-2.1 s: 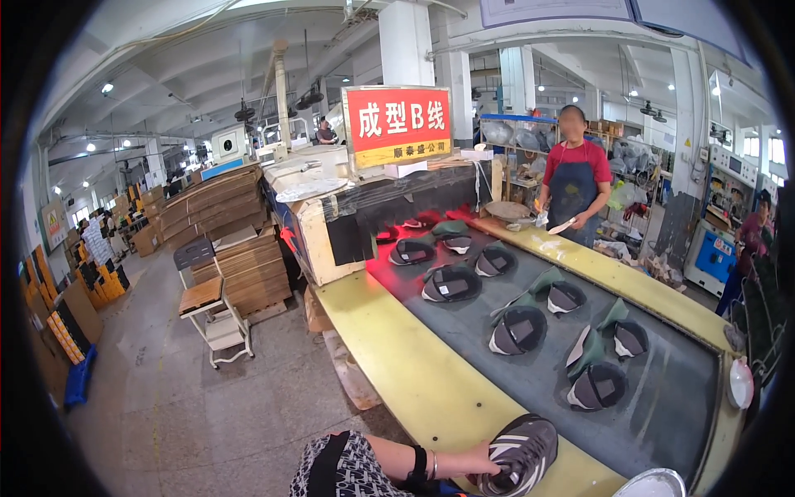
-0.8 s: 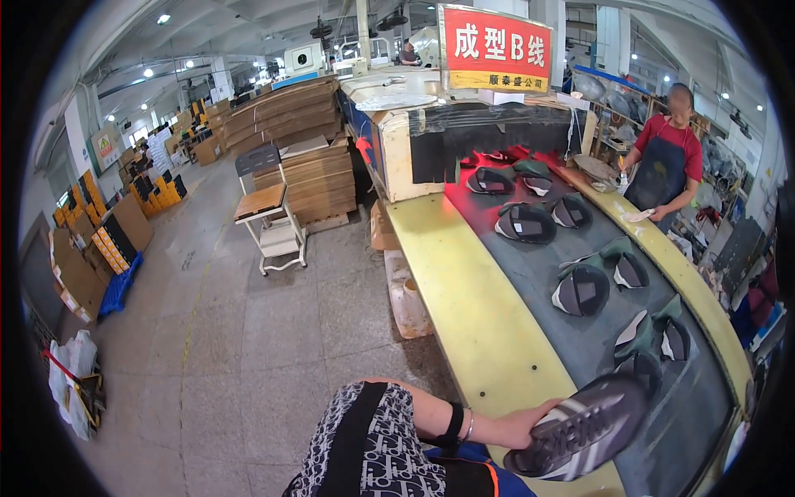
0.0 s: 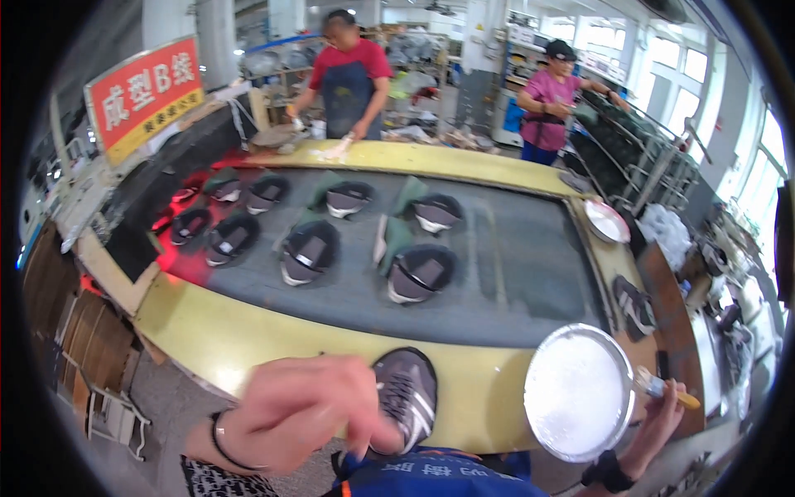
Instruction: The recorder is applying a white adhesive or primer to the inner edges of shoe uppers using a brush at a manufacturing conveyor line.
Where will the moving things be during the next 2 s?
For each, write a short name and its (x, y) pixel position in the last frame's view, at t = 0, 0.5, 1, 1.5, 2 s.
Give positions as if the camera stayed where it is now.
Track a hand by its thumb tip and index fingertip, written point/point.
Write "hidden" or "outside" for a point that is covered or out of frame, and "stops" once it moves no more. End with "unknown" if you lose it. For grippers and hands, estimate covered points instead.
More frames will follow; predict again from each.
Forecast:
yellow-handled brush: (665, 390) (657, 428) (656, 449) stops
left hand: (336, 405)/(367, 432) (537, 450)/(550, 476) (583, 461)/(582, 471) (586, 474)/(589, 473) (586, 477)/(600, 469)
right hand: (674, 383)/(670, 387) (669, 421)/(665, 424) (660, 440)/(656, 443) stops

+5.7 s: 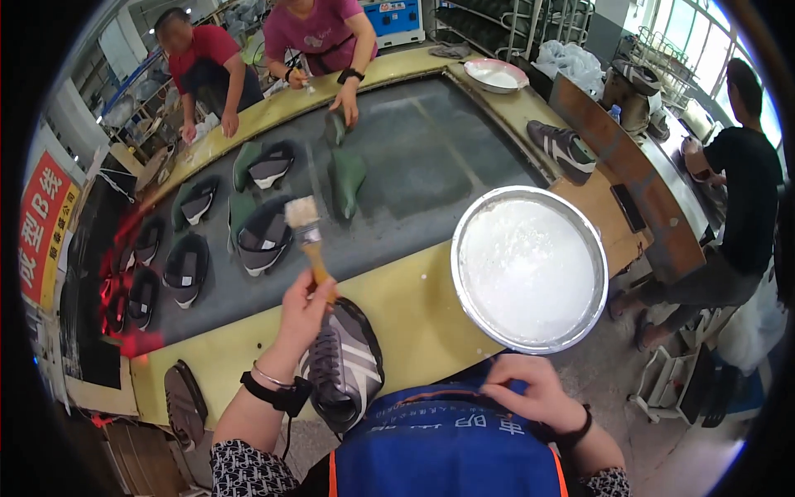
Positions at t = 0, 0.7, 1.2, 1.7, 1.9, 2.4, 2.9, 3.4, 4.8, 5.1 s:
grey sneaker with white stripes: (343, 363) (353, 339) (331, 329) (690, 246) (650, 221) (626, 209) stops
yellow-handled brush: (313, 248) (297, 278) (195, 284) (252, 245) (258, 237) (445, 250) (589, 326) (649, 253) (597, 303) (611, 306)
brown shoe upper: (185, 404) (185, 404) (185, 404) (185, 404) (185, 404) (185, 404) (185, 404) (189, 403) (372, 324) (424, 349)
left hand: (327, 280)/(331, 277) (310, 303)/(310, 291) (218, 287)/(225, 278) (290, 270)/(278, 251) (298, 271)/(293, 252) (455, 304)/(462, 305) (456, 357)/(452, 339) (202, 407)/(182, 396) (325, 337)/(322, 298) (344, 370)/(375, 337)
right hand: (485, 393)/(488, 390) (388, 403)/(382, 378) (408, 400)/(397, 384) (672, 312)/(691, 297) (646, 268)/(659, 255) (634, 289)/(639, 285) (584, 324)/(592, 312) (661, 253)/(650, 241) (591, 300)/(592, 301) (606, 298)/(608, 299)

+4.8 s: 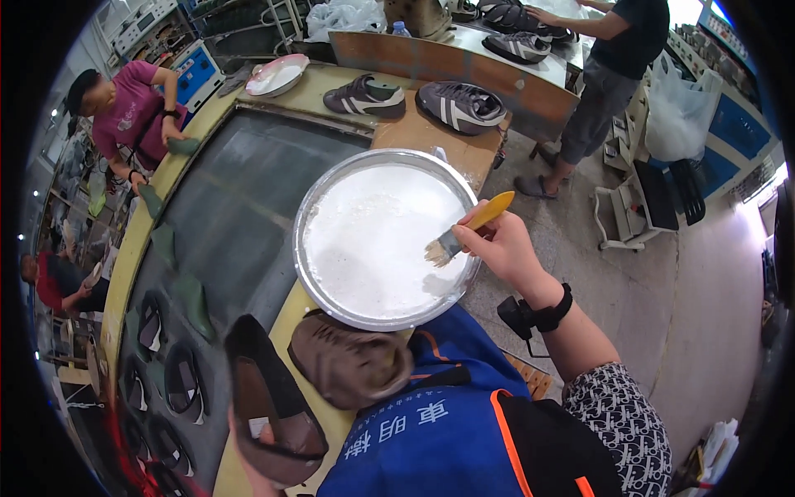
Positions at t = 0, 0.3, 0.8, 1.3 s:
yellow-handled brush: (470, 227) (482, 225) (490, 221) (469, 247)
brown shoe upper: (271, 400) (318, 397) (330, 416) (204, 398)
left hand: (265, 422)/(244, 392) (300, 436)/(294, 399) (297, 432)/(308, 411) (224, 433)/(219, 413)
right hand: (459, 231)/(463, 228) (469, 222)/(474, 219) (488, 210)/(486, 212) (459, 255)/(467, 245)

